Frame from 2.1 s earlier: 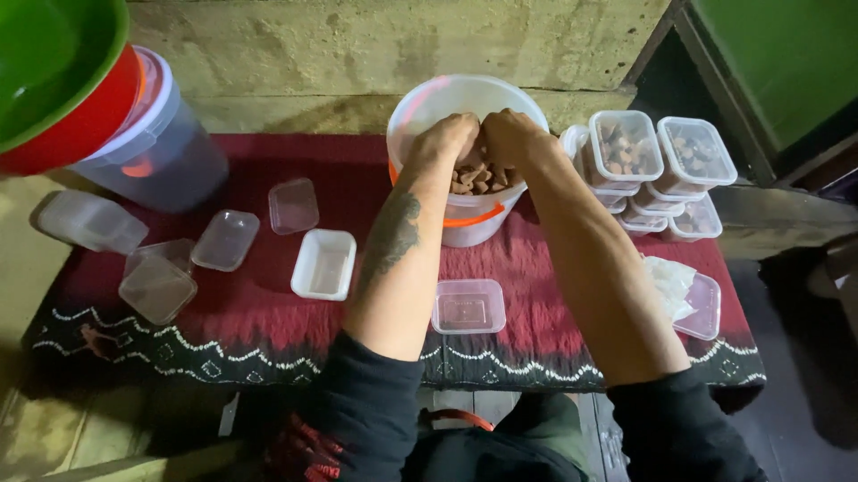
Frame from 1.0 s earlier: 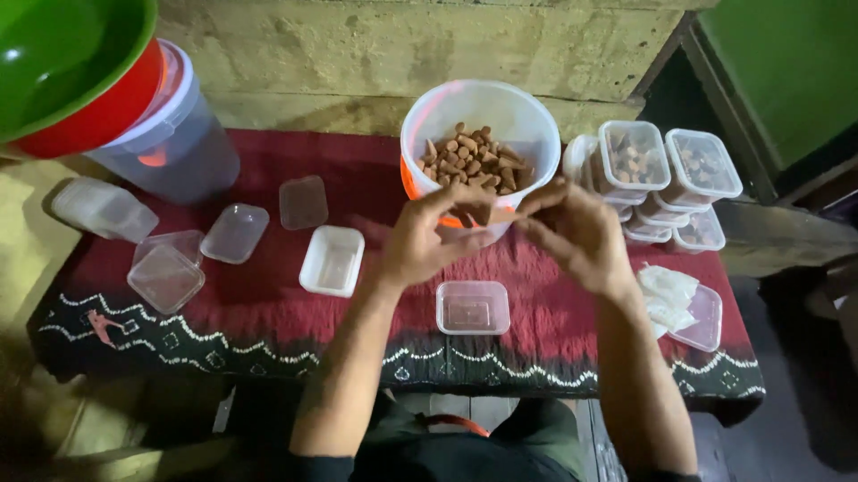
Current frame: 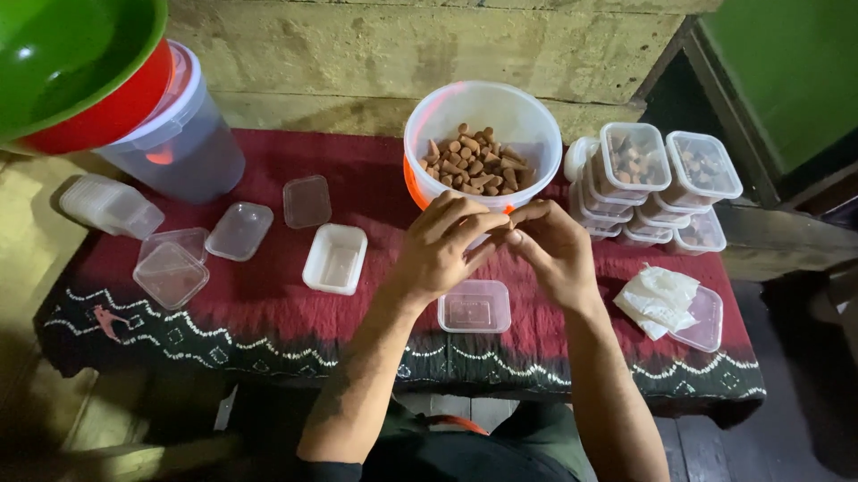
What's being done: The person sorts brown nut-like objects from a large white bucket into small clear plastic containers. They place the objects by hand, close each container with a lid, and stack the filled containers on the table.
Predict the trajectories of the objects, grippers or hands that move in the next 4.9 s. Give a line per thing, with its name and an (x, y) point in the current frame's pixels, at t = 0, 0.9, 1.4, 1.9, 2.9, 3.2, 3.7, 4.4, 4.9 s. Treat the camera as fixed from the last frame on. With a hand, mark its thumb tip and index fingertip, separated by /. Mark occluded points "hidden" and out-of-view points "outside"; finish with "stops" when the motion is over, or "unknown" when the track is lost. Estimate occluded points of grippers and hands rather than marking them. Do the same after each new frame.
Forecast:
brown cone-shaped piece: (500, 234) (505, 230) (514, 234) (505, 239) hidden hidden (449, 297) stops
left hand: (511, 236)/(510, 219) (497, 238)/(497, 231) (502, 247)/(492, 209) (491, 248)/(494, 225) (450, 340)/(452, 262) (452, 340)/(451, 262) (449, 316)/(442, 266) (479, 142)/(478, 148) (488, 136)/(486, 139)
right hand: (512, 238)/(509, 225) (512, 242)/(527, 220) (512, 241)/(521, 227) (532, 244)/(523, 229) (457, 298)/(461, 301) (447, 301)/(452, 296) (475, 294)/(482, 286) (507, 152)/(516, 147) (507, 154)/(511, 156)

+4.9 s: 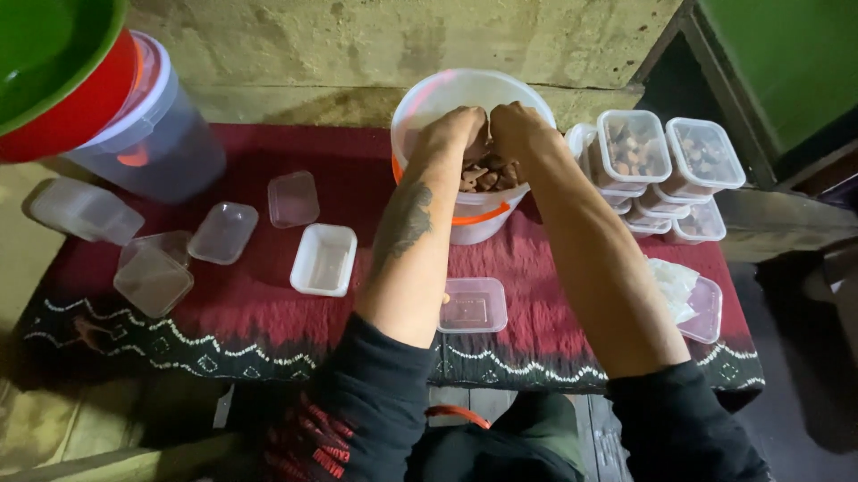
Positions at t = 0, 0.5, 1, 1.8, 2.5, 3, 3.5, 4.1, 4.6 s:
brown cone-shaped piece: hidden hidden (496, 184) (488, 240) (500, 245) (503, 248) (505, 252) (518, 254) (475, 302)
left hand: (481, 126)/(478, 130) (470, 104)/(473, 105) (483, 201)/(485, 168) (492, 257)/(483, 232) (509, 238)/(510, 231) (498, 259)/(494, 246) (507, 268)/(509, 259) (508, 274)/(507, 242) (455, 345)/(449, 269)
right hand: (501, 145)/(506, 147) (496, 130)/(497, 128) (504, 194)/(507, 177) (499, 245)/(500, 233) (512, 241)/(503, 238) (512, 259)/(511, 234) (498, 262)/(507, 237) (514, 264)/(509, 257) (461, 309)/(464, 303)

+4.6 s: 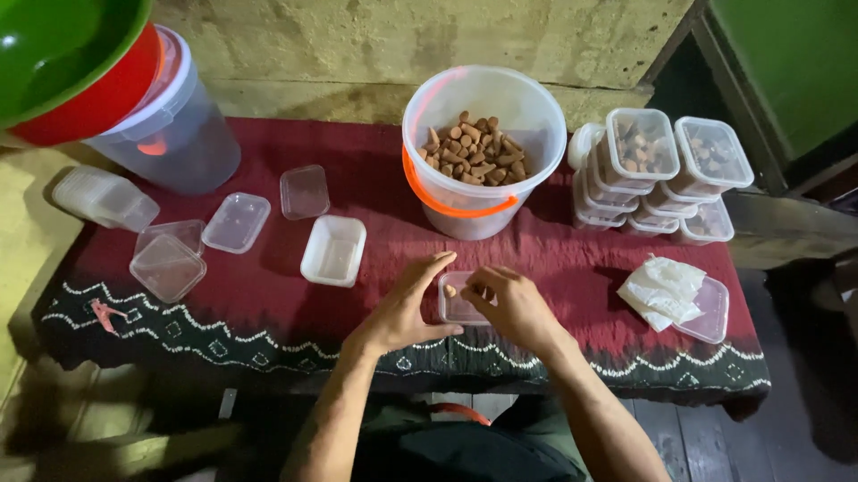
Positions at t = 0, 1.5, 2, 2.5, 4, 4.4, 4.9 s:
brown cone-shaped piece: (480, 291) (452, 301) stops
left hand: (460, 329)/(456, 256) (451, 127)/(453, 129) (464, 134)/(429, 121) (430, 169)/(423, 148) (508, 212)/(503, 178) (513, 195)/(514, 184) (515, 204)/(515, 187)
right hand: (466, 296)/(469, 290) (456, 156)/(462, 156) (451, 177)/(467, 176) (440, 176)/(457, 172) (524, 200)/(518, 188) stops

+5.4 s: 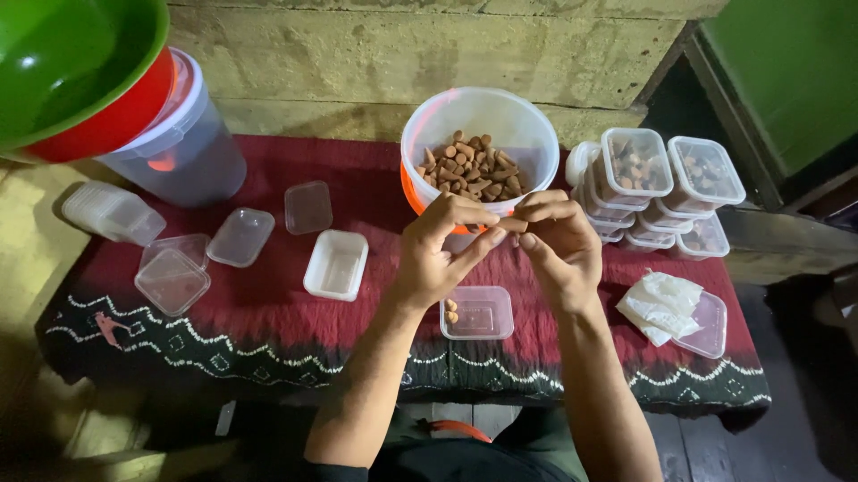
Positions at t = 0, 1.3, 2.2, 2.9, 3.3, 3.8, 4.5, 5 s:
brown cone-shaped piece: (512, 225) (458, 326) (452, 331) (458, 333) (447, 326) stops
left hand: (504, 230)/(500, 219) (455, 341)/(456, 298) (452, 347)/(451, 296) (452, 350)/(452, 296) (450, 351)/(445, 293) (491, 183)/(487, 164) (476, 134)/(476, 149) (480, 120)/(465, 138)
right hand: (519, 234)/(529, 219) (453, 331)/(454, 328) (459, 333)/(453, 334) (459, 335)/(454, 335) (467, 334)/(462, 333) (526, 181)/(530, 187) (497, 174)/(501, 182) (491, 181)/(502, 182)

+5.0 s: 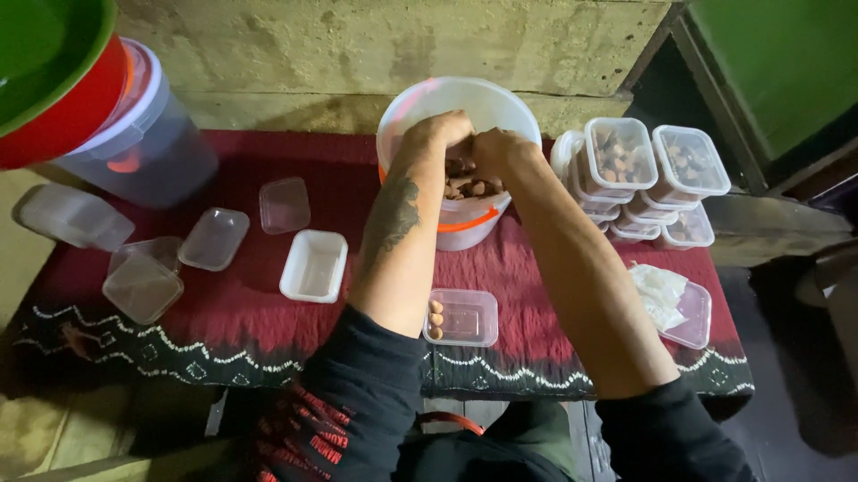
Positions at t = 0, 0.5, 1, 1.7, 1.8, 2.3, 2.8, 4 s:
brown cone-shaped piece: hidden hidden (491, 129) (490, 213) (490, 210) (496, 204) (487, 210) hidden
left hand: (467, 113)/(452, 131) (469, 112)/(452, 126) (484, 135)/(481, 130) (476, 232)/(474, 206) (481, 224)/(480, 201) (495, 213)/(499, 195) (496, 218)/(494, 187) (503, 230)/(505, 219)
right hand: (480, 174)/(492, 175) (485, 182)/(492, 177) (500, 139)/(502, 126) (501, 220)/(506, 198) (497, 217)/(503, 195) (500, 211)/(507, 186) (501, 214)/(499, 204) (502, 227)/(484, 209)

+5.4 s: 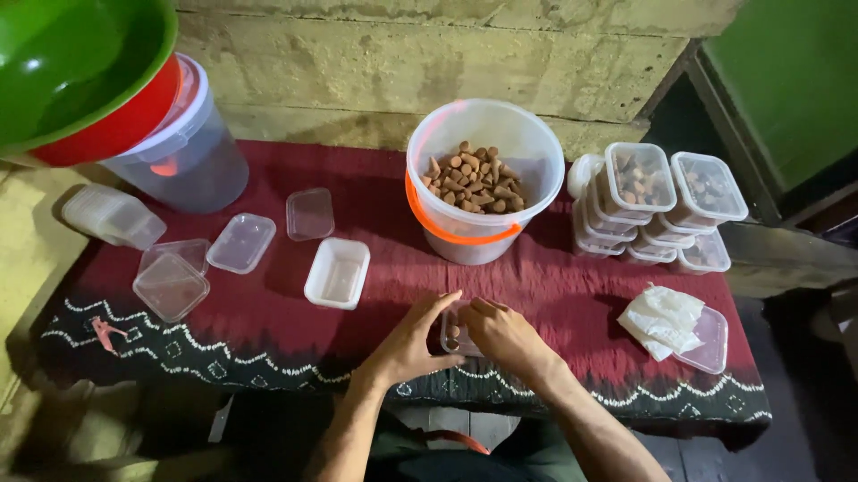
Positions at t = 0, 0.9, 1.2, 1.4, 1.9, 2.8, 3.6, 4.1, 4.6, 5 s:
brown cone-shaped piece: hidden hidden hidden hidden hidden hidden hidden (500, 171) (513, 192) (511, 193)
left hand: (465, 362)/(462, 291) (461, 364)/(446, 276) (457, 284)/(445, 217) (478, 174)/(480, 148) (457, 149)/(455, 159) (463, 148)/(448, 160) (452, 139)/(455, 144) (484, 175)/(493, 155) (495, 205)/(494, 161) (508, 209)/(510, 179)
right hand: (470, 321)/(470, 329) (474, 326)/(478, 312) (502, 282)/(509, 281) (506, 191)/(521, 192) (454, 207)/(474, 184) (454, 200)/(463, 204) (456, 179)/(475, 172) (511, 187)/(520, 153) (524, 204)/(528, 177) (526, 205)/(528, 181)

